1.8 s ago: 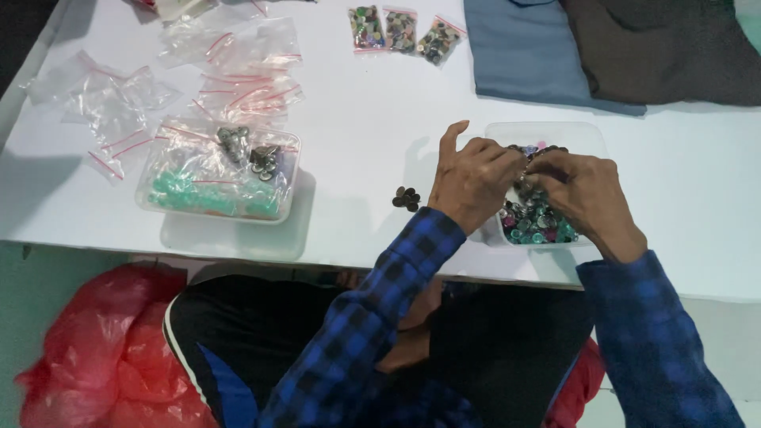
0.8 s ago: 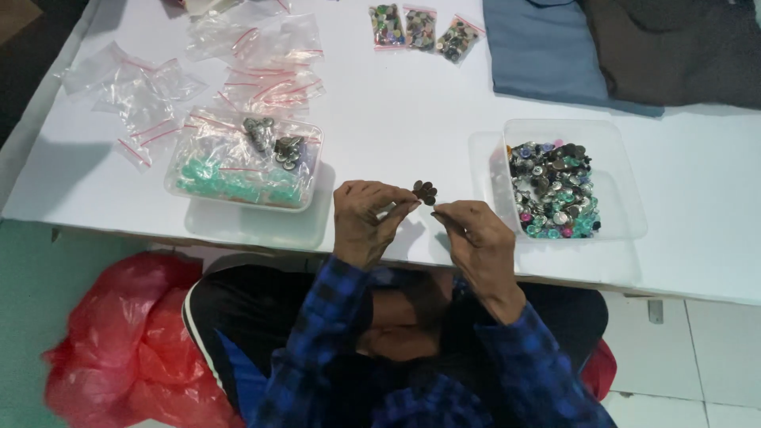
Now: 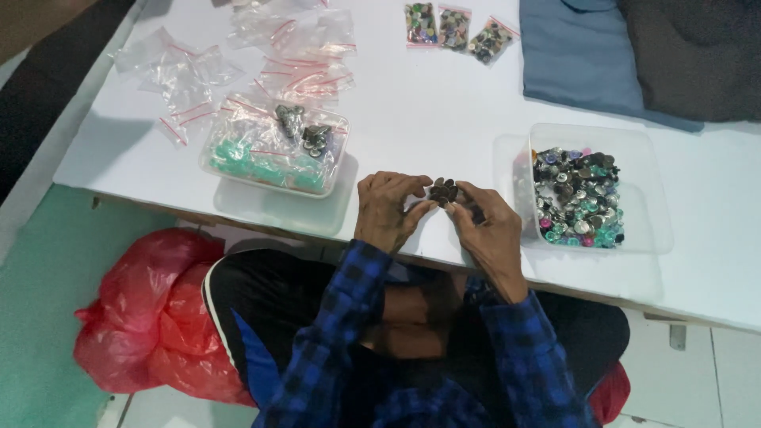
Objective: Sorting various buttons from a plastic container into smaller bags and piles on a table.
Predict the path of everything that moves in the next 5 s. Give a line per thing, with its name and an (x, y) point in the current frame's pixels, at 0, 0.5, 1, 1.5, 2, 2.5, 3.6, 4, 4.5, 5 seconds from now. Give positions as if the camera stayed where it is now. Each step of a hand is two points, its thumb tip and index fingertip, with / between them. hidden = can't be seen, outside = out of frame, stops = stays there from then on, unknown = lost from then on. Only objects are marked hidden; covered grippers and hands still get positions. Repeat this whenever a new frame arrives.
small clear zip bag: hidden hidden hidden (335, 88) (342, 63) (417, 83) (444, 154) (427, 172) (430, 188) (437, 200)
left hand: (435, 203)/(429, 187) (405, 158)/(404, 149) (399, 174)/(386, 136) (399, 175)/(387, 142) (391, 166)/(379, 144) (430, 91)/(419, 94) (430, 164)/(439, 149) (414, 169)/(412, 164) (420, 184)/(423, 175) (428, 178)/(434, 178)
right hand: (448, 206)/(458, 184) (443, 175)/(441, 166) (337, 77)/(323, 58) (357, 88)/(344, 79) (374, 52)/(370, 43) (436, 104)/(428, 99) (474, 161)/(450, 155) (445, 181)/(431, 179) (443, 189)/(443, 184) (444, 204)/(446, 176)

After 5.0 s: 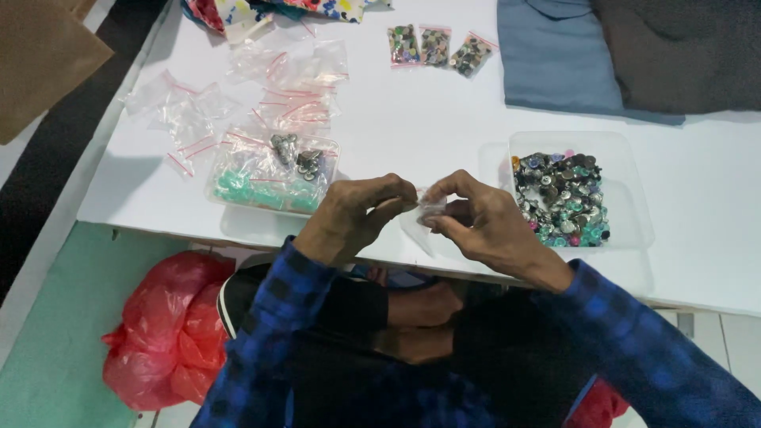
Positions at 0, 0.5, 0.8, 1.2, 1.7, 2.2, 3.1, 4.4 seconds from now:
small clear zip bag: (422, 220) (404, 198) (408, 195) (405, 187) (398, 182) (396, 184) (392, 181) (396, 186)
bunch of dark brown buttons: (432, 204) (432, 204) (432, 205) (429, 206) (428, 206) (416, 206) (419, 206) (399, 187)
left hand: (411, 200)/(416, 201) (390, 200)/(393, 188) (396, 195)/(397, 188) (397, 190)/(397, 177) (388, 183)/(390, 171) (389, 184)/(391, 169) (380, 186)/(380, 171) (391, 190)/(389, 176)
right hand: (430, 222)/(429, 196) (451, 201)/(432, 187) (451, 198)/(440, 194) (446, 197)/(439, 198) (443, 196)/(434, 198) (433, 176)/(424, 171) (435, 211)/(424, 201) (409, 181)/(403, 173)

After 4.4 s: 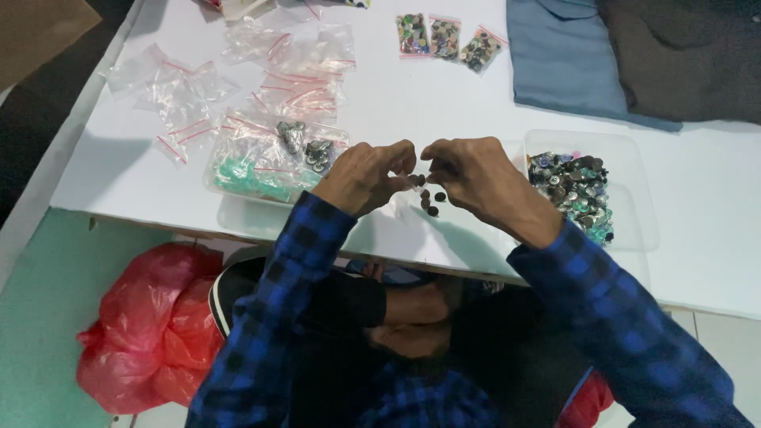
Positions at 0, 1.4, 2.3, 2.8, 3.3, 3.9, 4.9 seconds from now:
small clear zip bag: (415, 180) (405, 177) (407, 174) (408, 166) (419, 163) (423, 153) (423, 128)
bunch of dark brown buttons: (417, 181) (407, 177) (406, 176) (409, 167) (417, 175) (419, 174) (434, 140)
left hand: (409, 184)/(408, 170) (397, 181)/(396, 164) (395, 178)/(395, 163) (404, 179)/(396, 169) (431, 152)/(418, 132) (420, 123)/(411, 123) (411, 117)/(403, 113)
right hand: (430, 175)/(423, 167) (427, 167)/(415, 151) (435, 177)/(428, 169) (409, 186)/(427, 125) (435, 158)/(429, 140) (427, 155)/(447, 117) (432, 145)/(443, 137)

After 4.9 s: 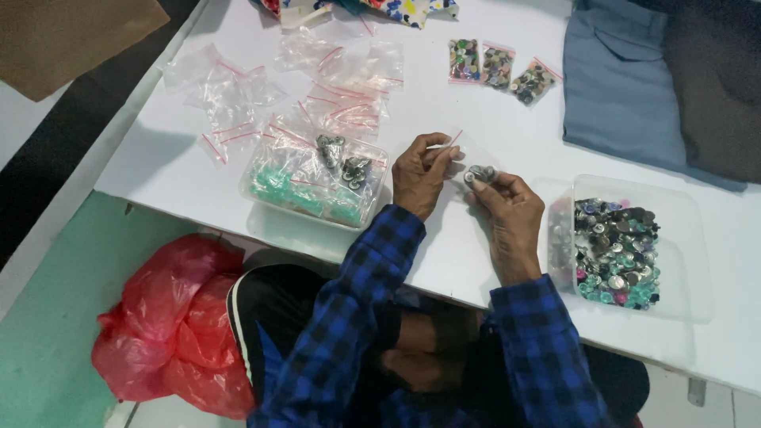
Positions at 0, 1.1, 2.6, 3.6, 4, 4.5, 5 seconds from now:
small clear zip bag: (471, 164) (295, 158) (286, 158) (295, 155) stops
bunch of dark brown buttons: (479, 176) (293, 152) (287, 153) (294, 153) stops
left hand: (456, 147)/(448, 142) (269, 172)/(240, 165) (249, 176)/(238, 164) (481, 249)/(482, 230) (592, 267)/(619, 258) (580, 241)/(607, 235) (612, 244)/(642, 237)
right hand: (475, 179)/(487, 172) (293, 135)/(295, 126) (295, 127)/(288, 114) (539, 206)/(526, 201) (644, 256)/(626, 256) (674, 266)/(654, 262) (705, 276)/(654, 246)

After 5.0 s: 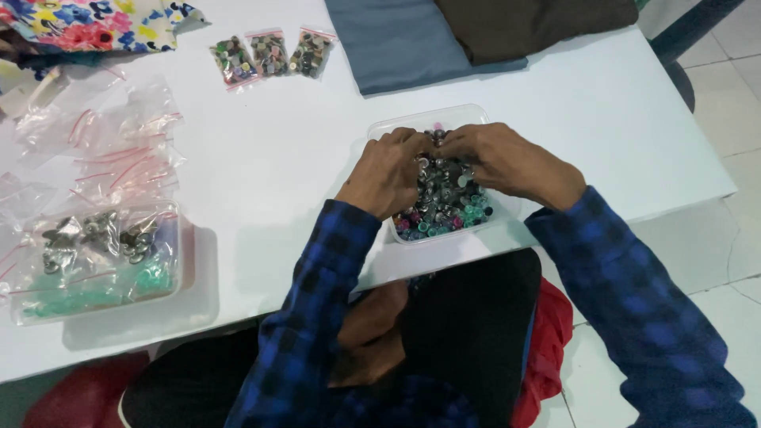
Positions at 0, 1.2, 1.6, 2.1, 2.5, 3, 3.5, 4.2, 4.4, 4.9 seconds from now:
left hand: (415, 168)/(432, 150) (416, 171)/(423, 164) (417, 168)/(422, 165) (433, 181)/(428, 163) (426, 172)/(429, 169) (422, 169)/(427, 165) (419, 164)/(423, 161) (414, 149)/(416, 148) stops
right hand: (477, 162)/(437, 156) (474, 183)/(471, 182) (478, 183)/(473, 182) (433, 171)/(435, 174) (450, 187)/(442, 182) (460, 178)/(454, 169) (441, 168)/(434, 156) (456, 151)/(442, 144) (447, 181)/(438, 178) (435, 175)/(427, 162)

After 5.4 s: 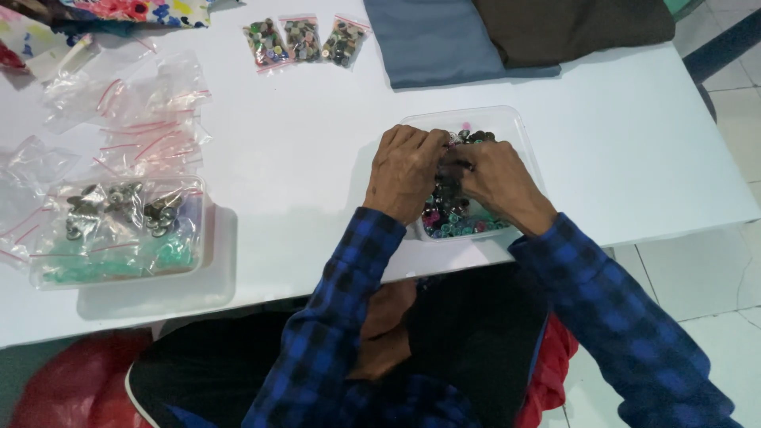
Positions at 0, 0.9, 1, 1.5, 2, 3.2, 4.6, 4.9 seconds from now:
dark round button: hidden (340, 178) (308, 188) (317, 216) (321, 213) hidden (326, 219) (326, 219)
dark round button: hidden (349, 189) (323, 202) (329, 211) (335, 211) hidden (339, 219) (339, 219)
left hand: (440, 150)/(444, 146) (332, 185)/(327, 174) (304, 198)/(292, 186) (308, 219)/(310, 217) (323, 217)/(319, 206) (377, 216)/(370, 205) (464, 177)/(465, 175) (473, 168)/(483, 151)
right hand: (456, 167)/(442, 161) (349, 193)/(338, 166) (328, 206)/(314, 180) (327, 213)/(319, 208) (329, 214)/(324, 201) (497, 168)/(484, 163) (493, 166)/(479, 158) (498, 162)/(484, 147)

